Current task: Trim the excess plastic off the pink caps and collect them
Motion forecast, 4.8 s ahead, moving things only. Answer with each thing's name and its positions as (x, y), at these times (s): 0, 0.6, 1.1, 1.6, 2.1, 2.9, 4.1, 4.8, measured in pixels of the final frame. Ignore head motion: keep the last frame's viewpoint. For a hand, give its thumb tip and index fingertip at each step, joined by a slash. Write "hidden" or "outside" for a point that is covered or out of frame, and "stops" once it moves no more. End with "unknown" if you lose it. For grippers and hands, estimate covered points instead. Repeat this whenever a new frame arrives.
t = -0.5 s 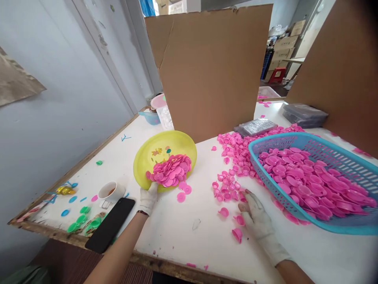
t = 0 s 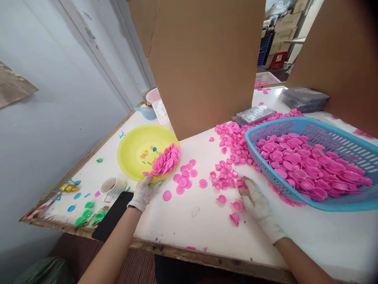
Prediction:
small pink cap: (234, 219) (234, 218) (225, 229) (214, 232) stops
small pink cap: (221, 200) (221, 200) (221, 200) (220, 214) (216, 218) stops
small pink cap: (237, 206) (237, 206) (237, 206) (233, 213) (234, 233) stops
small pink cap: hidden hidden hidden hidden hidden hidden (195, 201) (201, 216)
small pink cap: hidden hidden hidden hidden hidden hidden (238, 201) (240, 210)
left hand: (153, 174)/(154, 170) (159, 185)/(160, 187) (205, 206)/(211, 202) (218, 203)/(222, 209) (218, 191)/(220, 190) (216, 185)/(215, 182) (198, 200)/(198, 201) (202, 203)/(203, 206)
right hand: (244, 193)/(241, 178) (235, 221)/(232, 217) (233, 233)/(226, 232) (236, 213)/(226, 204) (231, 192)/(225, 185) (233, 183)/(232, 185) (246, 199)/(240, 195) (247, 186)/(240, 183)

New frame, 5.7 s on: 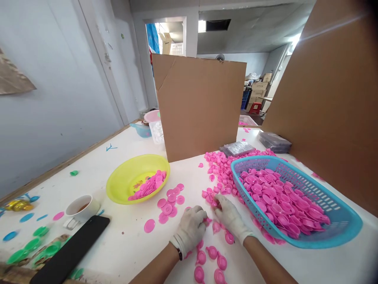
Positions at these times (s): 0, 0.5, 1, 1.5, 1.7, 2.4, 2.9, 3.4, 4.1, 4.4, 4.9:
pink plastic disc: hidden hidden hidden hidden hidden hidden (210, 262) (239, 283) outside (234, 283) hidden
pink plastic disc: (149, 226) (149, 226) (149, 226) (149, 226) (149, 226) (149, 226) (149, 226) (149, 226) (149, 226) (149, 226) (163, 234)
left hand: (202, 222)/(207, 222) (207, 200)/(210, 201) (201, 201)/(202, 202) (192, 210)/(195, 207) (183, 235)/(185, 234) (183, 222)/(185, 221) (200, 263)/(209, 263) (224, 282)/outside outside outside (160, 234)/(163, 223)
right hand: (218, 207)/(213, 201) (222, 200)/(216, 193) (227, 212)/(223, 209) (218, 203)/(214, 202) (212, 194)/(209, 193) (215, 208)/(213, 211) (213, 254)/(211, 259) (237, 279)/outside outside outside (261, 245)/(261, 237)

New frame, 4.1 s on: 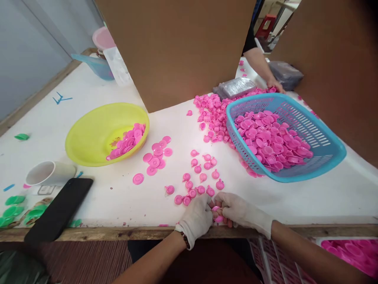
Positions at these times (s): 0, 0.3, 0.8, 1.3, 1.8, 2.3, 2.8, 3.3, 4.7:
pink plastic disc: (138, 179) (138, 179) (152, 184) (168, 189) (229, 200) (215, 207) (215, 207) hidden hidden
left hand: (212, 214)/(213, 214) (212, 215)/(215, 212) (145, 189)/(147, 179) (165, 197)/(163, 186) (210, 202)/(212, 199) (214, 205)/(214, 208) (211, 208)/(213, 209) (159, 175)/(158, 169) (220, 208)/(217, 204)
right hand: (217, 212)/(218, 212) (218, 213)/(219, 214) (247, 188)/(247, 181) (203, 209)/(199, 207) (233, 199)/(234, 207) (217, 205)/(219, 208) (215, 206)/(217, 208) (255, 181)/(252, 171) unknown

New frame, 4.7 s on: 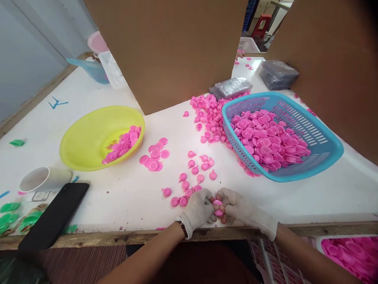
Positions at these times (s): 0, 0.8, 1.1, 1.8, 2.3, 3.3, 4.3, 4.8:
pink plastic disc: hidden hidden hidden (219, 225) (220, 211) hidden hidden hidden
pink plastic disc: hidden hidden hidden (151, 174) (151, 174) (148, 179) (216, 214) (217, 210)
left hand: (218, 208)/(215, 205) (208, 208)/(211, 201) (155, 171)/(158, 170) (214, 223)/(217, 230) (219, 214)/(218, 211) (149, 180)/(149, 180) (213, 214)/(213, 214) (211, 211)/(213, 213)

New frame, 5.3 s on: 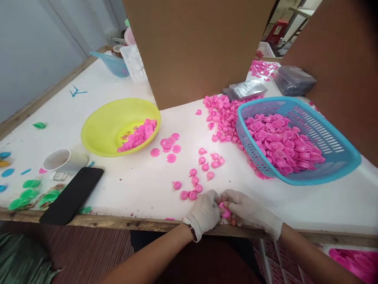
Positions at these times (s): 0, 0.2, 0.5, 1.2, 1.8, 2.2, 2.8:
pink plastic disc: (171, 158) (171, 158) (181, 170) (221, 217) (223, 211) stops
left hand: (221, 210)/(220, 207) (220, 207)/(221, 200) (179, 165)/(182, 163) (213, 213)/(217, 219) (219, 210)/(219, 210) (216, 209)/(219, 210) (214, 209)/(219, 206)
right hand: (224, 207)/(223, 207) (225, 204)/(225, 207) (269, 174)/(260, 164) (232, 217)/(226, 217) (226, 212)/(223, 210) (227, 210)/(223, 211) (221, 210)/(220, 209)

